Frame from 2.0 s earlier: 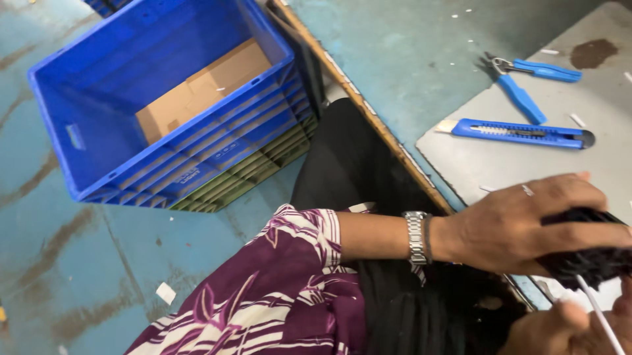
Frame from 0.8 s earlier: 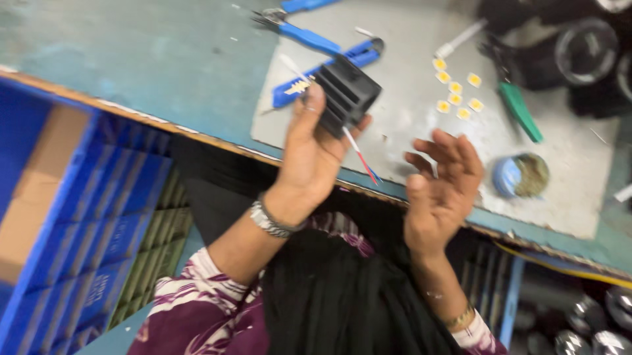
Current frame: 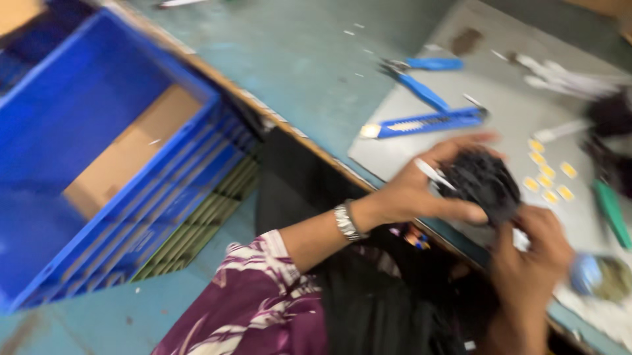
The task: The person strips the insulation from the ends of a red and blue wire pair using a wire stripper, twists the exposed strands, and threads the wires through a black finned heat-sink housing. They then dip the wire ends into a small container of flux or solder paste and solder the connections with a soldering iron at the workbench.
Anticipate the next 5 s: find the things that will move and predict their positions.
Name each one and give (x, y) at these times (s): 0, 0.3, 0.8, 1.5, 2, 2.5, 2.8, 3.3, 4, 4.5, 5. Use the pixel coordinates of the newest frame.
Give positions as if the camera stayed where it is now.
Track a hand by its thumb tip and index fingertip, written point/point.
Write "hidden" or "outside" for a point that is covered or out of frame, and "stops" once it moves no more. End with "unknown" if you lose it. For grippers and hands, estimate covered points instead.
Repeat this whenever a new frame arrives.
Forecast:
black finned heat-sink housing: (481, 185) (489, 181) (469, 175) (458, 169) (501, 141) stops
white cable with red and blue wires: (515, 232) (524, 212) (515, 203) (495, 203) (495, 197) (524, 221) (526, 219) (519, 209) (505, 211) (508, 202) (513, 191)
small blue flux container: (600, 277) (600, 277) (600, 277) (600, 277) (600, 277) (600, 277) (600, 277) (600, 277) (600, 277) (600, 277) (542, 219)
left hand: (475, 216)/(483, 138) (455, 206)/(471, 147) (441, 173)/(473, 169) (457, 198)/(500, 157) (412, 220)/(423, 190) (513, 223)/(549, 214) (520, 215)/(539, 214) (513, 207)/(523, 203) (506, 213)/(504, 210) (509, 208)/(507, 202) (523, 199)/(513, 191)
right hand: (510, 221)/(512, 218) (537, 230)/(536, 223) (526, 218)/(531, 211) (502, 213)/(509, 211) (497, 215)/(503, 211) (512, 227)/(545, 228) (517, 226)/(551, 224) (523, 222)/(566, 223) (510, 224)/(569, 218) (555, 282)/outside (510, 232)/outside

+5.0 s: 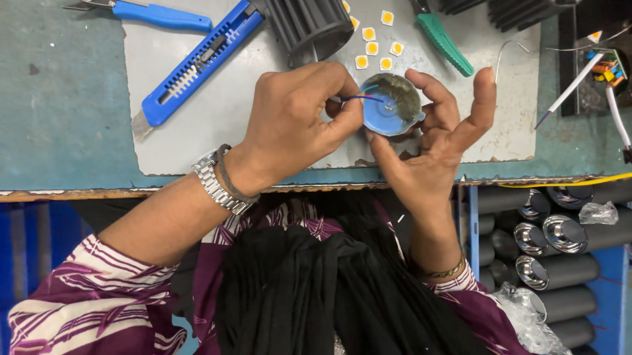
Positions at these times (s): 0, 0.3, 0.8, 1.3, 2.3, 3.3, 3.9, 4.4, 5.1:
white cable with red and blue wires: (346, 98) (347, 99) (349, 101) (349, 101) (351, 95) (350, 85) (353, 92) (361, 99) (360, 97)
small blue flux container: (391, 104) (381, 111) (375, 113) (384, 105) (388, 110) (383, 111) (511, 99) (410, 106) (525, 89)
left hand: (360, 100)/(345, 98) (360, 98)/(345, 97) (359, 99)/(345, 99) (358, 98)/(346, 98) (352, 94)/(335, 100) (345, 87)/(329, 92) (351, 96)/(340, 94) (351, 107)/(354, 98) (355, 105)/(346, 94)
right hand: (373, 130)/(484, 83) (362, 139)/(477, 83) (356, 141)/(465, 77) (371, 130)/(482, 95) (375, 136)/(486, 109) (374, 138)/(484, 111) (489, 117)/(623, 94) (398, 132)/(510, 94) (499, 117)/(612, 84)

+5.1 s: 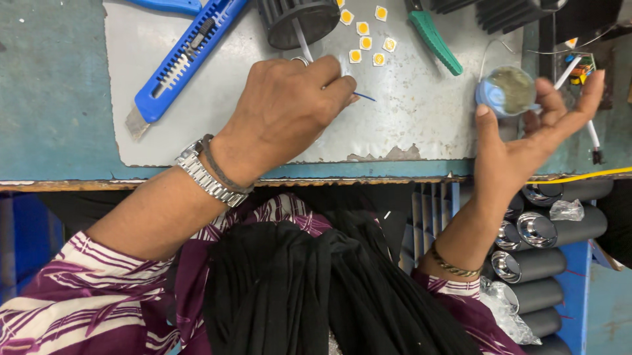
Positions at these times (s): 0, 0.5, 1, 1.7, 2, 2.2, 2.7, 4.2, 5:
white cable with red and blue wires: (354, 94) (361, 95) (362, 116) (354, 126) (352, 126) (352, 134) (347, 147) (312, 143) (325, 148)
yellow and white LED chip: (379, 59) (383, 96) (385, 103) (390, 111) (383, 113) (380, 116) (367, 130) (364, 138) (364, 138)
left hand: (349, 102)/(340, 91) (354, 104)/(361, 89) (350, 115)/(341, 107) (354, 129)/(347, 116) (347, 130)/(347, 120) (345, 137)/(341, 127) (343, 150)/(342, 129) (310, 147)/(309, 140) (322, 158)/(330, 137)
right hand: (482, 118)/(583, 90) (418, 98)/(423, 53) (412, 106)/(420, 69) (408, 121)/(424, 97) (396, 117)/(414, 89) (386, 122)/(406, 94) (372, 131)/(398, 98) (456, 312)/(432, 287) unknown

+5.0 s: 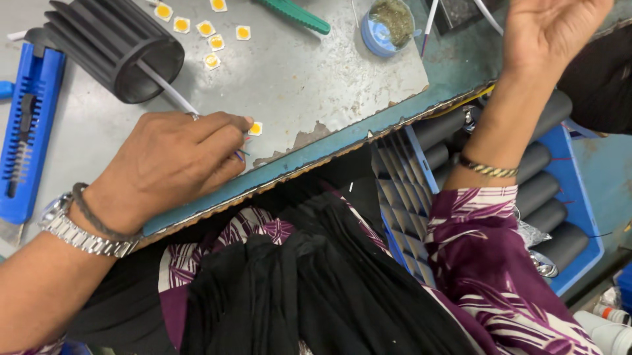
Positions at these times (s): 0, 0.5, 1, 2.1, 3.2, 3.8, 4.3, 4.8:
white cable with red and blue wires: (237, 151) (245, 150) (258, 142) (255, 143) (257, 144) (259, 143) stops
yellow and blue soldering iron: hidden hidden hidden (484, 82) (488, 68) (484, 62) (483, 57) (484, 51)
left hand: (241, 161)/(235, 139) (246, 157)/(244, 132) (255, 144)/(242, 128) (253, 146)/(238, 133) (254, 144)/(239, 133) (255, 142)/(237, 133) stops

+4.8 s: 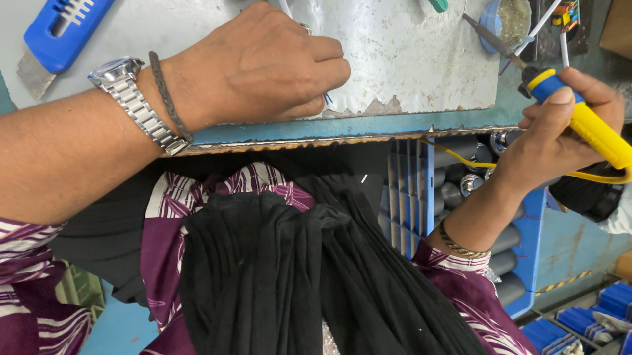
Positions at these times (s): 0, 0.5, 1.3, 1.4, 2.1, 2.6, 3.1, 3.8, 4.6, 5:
yellow and blue soldering iron: (553, 90) (572, 77) (558, 104) (557, 103) (545, 102) (513, 132) (489, 122) (496, 131) (499, 132) (489, 125)
left hand: (316, 89)/(309, 73) (325, 86)/(321, 71) (332, 82)/(327, 70) (331, 83)/(326, 70) (319, 89)/(314, 71) stops
right hand: (565, 92)/(573, 84) (596, 95)/(568, 99) (583, 117)/(547, 133) (579, 114)/(546, 127) (578, 111)/(551, 99) (515, 128)/(528, 115) (483, 118)/(495, 101) (482, 124)/(501, 108) (480, 123)/(500, 107) (471, 120)/(488, 108)

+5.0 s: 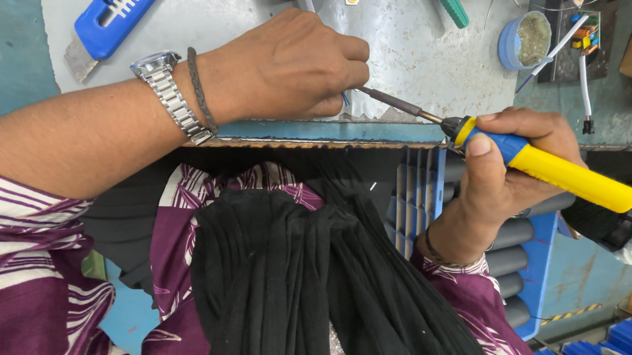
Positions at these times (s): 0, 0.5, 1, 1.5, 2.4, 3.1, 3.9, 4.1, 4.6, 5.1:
white cable with red and blue wires: (345, 98) (346, 97) (346, 97) (346, 98) (347, 97) (346, 97) (344, 94) (343, 95) (351, 83) (340, 83)
yellow and blue soldering iron: (497, 143) (494, 146) (499, 145) (494, 142) (502, 145) (508, 151) (462, 152) (425, 95) (427, 84) (422, 56)
left hand: (334, 91)/(331, 79) (334, 89)/(335, 77) (336, 91)/(336, 75) (336, 92)/(336, 76) (337, 90)/(335, 76) (336, 90)/(332, 76) (335, 94)/(333, 81) (335, 97)/(337, 80) (344, 89)/(344, 80) (336, 92)/(345, 84)
right hand: (479, 136)/(497, 126) (470, 138)/(485, 131) (481, 137)/(501, 126) (473, 133)/(488, 126) (484, 135)/(506, 124) (493, 142)/(517, 131) (441, 159)/(470, 146) (391, 111)/(407, 100) (359, 105)/(404, 87) (362, 92)/(399, 62)

